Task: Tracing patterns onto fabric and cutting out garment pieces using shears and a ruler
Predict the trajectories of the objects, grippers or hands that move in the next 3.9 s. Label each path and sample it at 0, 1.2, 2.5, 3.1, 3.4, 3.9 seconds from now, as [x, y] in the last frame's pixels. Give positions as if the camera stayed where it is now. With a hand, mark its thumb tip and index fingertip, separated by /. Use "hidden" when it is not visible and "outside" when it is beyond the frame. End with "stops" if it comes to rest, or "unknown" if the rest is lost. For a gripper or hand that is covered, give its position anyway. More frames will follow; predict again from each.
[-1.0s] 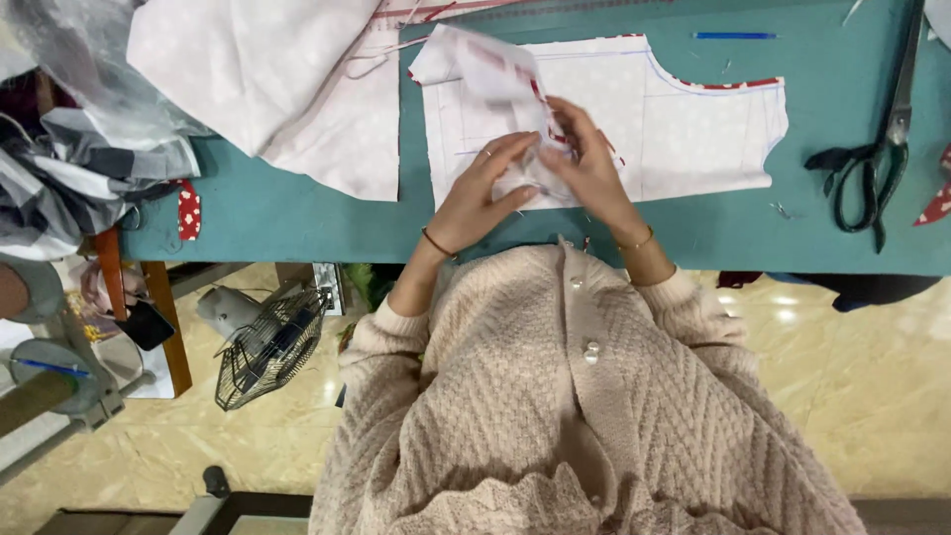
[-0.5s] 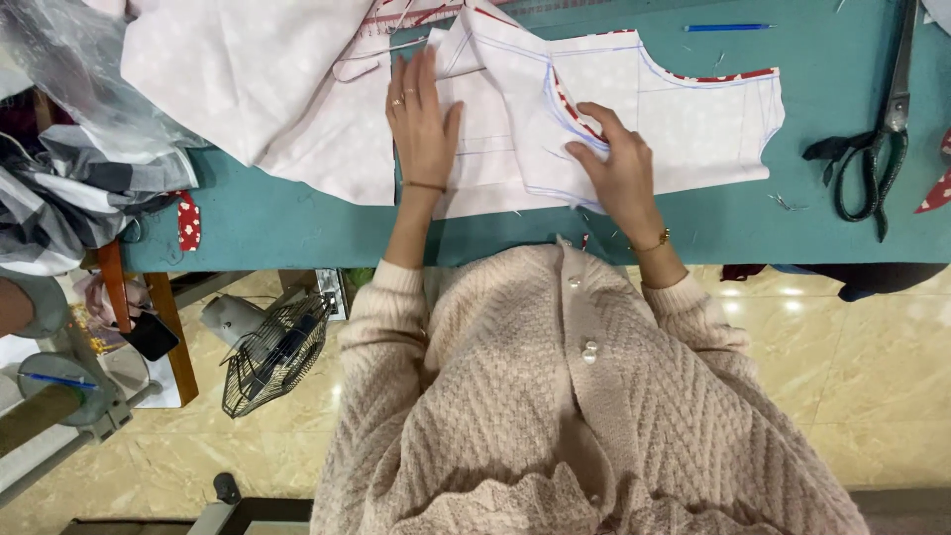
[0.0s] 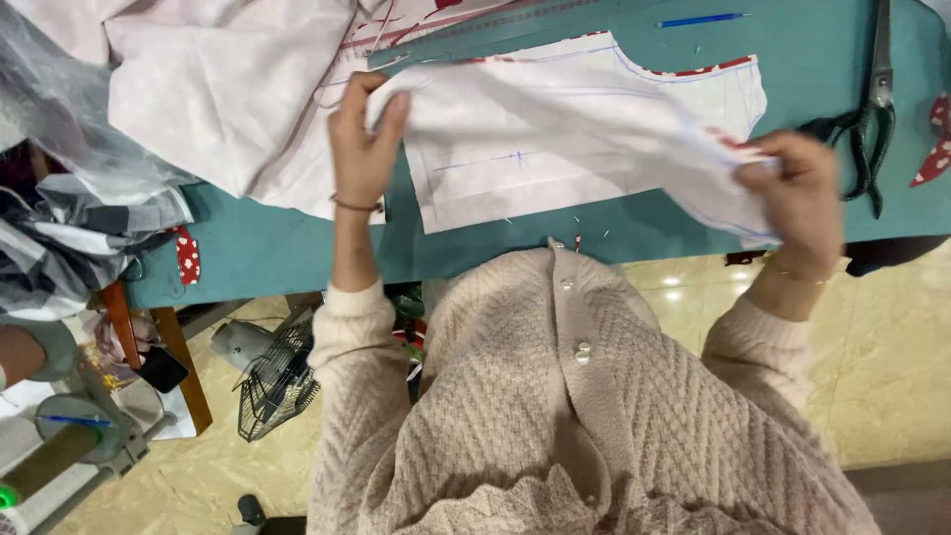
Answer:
white pattern piece with blue markings: [572, 119] [545, 142] [553, 145] [662, 126] [697, 117] hidden
cut bodice fabric piece with red edges: [542, 175] [542, 175] [614, 226] [656, 143] [722, 140] hidden
left hand: [405, 95]/[395, 92] [406, 149]/[393, 123] [434, 153]/[413, 169] [704, 219]/[697, 148] [659, 187]/[662, 152] [531, 205]/[496, 176]
right hand: [739, 166]/[749, 155] [742, 111]/[751, 103] [724, 121]/[733, 127] [681, 129]/[680, 104] [735, 106]/[728, 90] unknown

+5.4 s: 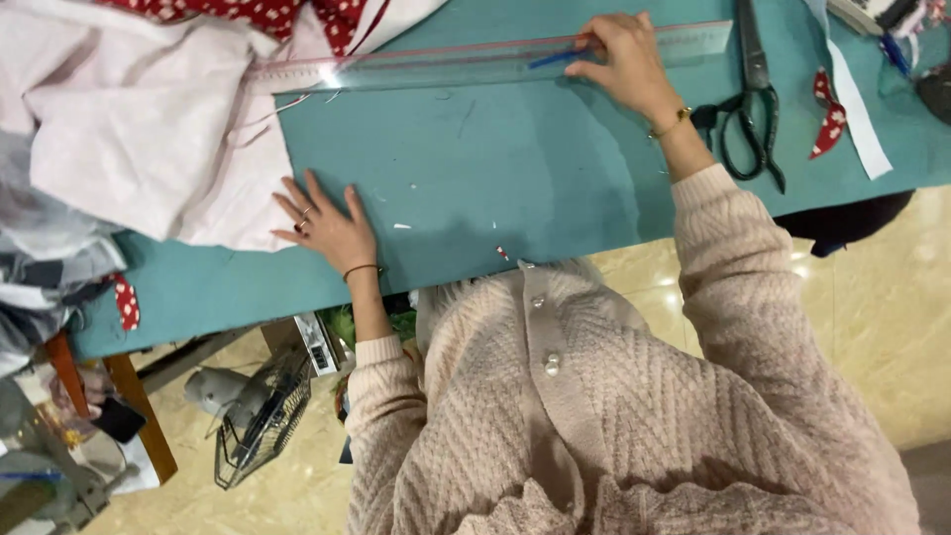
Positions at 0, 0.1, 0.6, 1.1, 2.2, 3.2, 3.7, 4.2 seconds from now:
long clear ruler: [498, 62] [534, 47] [804, 60] [818, 82] stops
blue pen: [559, 58] [559, 58] [559, 58] [565, 31] [847, 82] stops
large black-handled shears: [753, 89] [753, 89] [753, 89] [753, 89] [753, 89] [675, 96] [457, 192] [477, 176]
white curved fabric scrap: [401, 18] [401, 18] [401, 18] [401, 18] [473, 6] [482, 124] [477, 126] [431, 202]
large red floral fabric with pale reverse: [149, 119] [149, 119] [149, 119] [149, 119] [172, 101] [232, 198] [245, 218] [228, 206]
left hand: [348, 184]/[304, 170] [346, 183]/[303, 169] [333, 181]/[292, 168] [338, 179]/[298, 168] [420, 85]/[414, 101] [447, 237]/[444, 236] [446, 249]/[442, 251] [335, 270]/[327, 274]
right hand: [561, 73]/[582, 45] [603, 65]/[624, 34] outside [563, 54]/[579, 48] [703, 84]/[716, 58] [667, 134]/[684, 93] [486, 209]/[463, 178] [509, 204]/[489, 161]

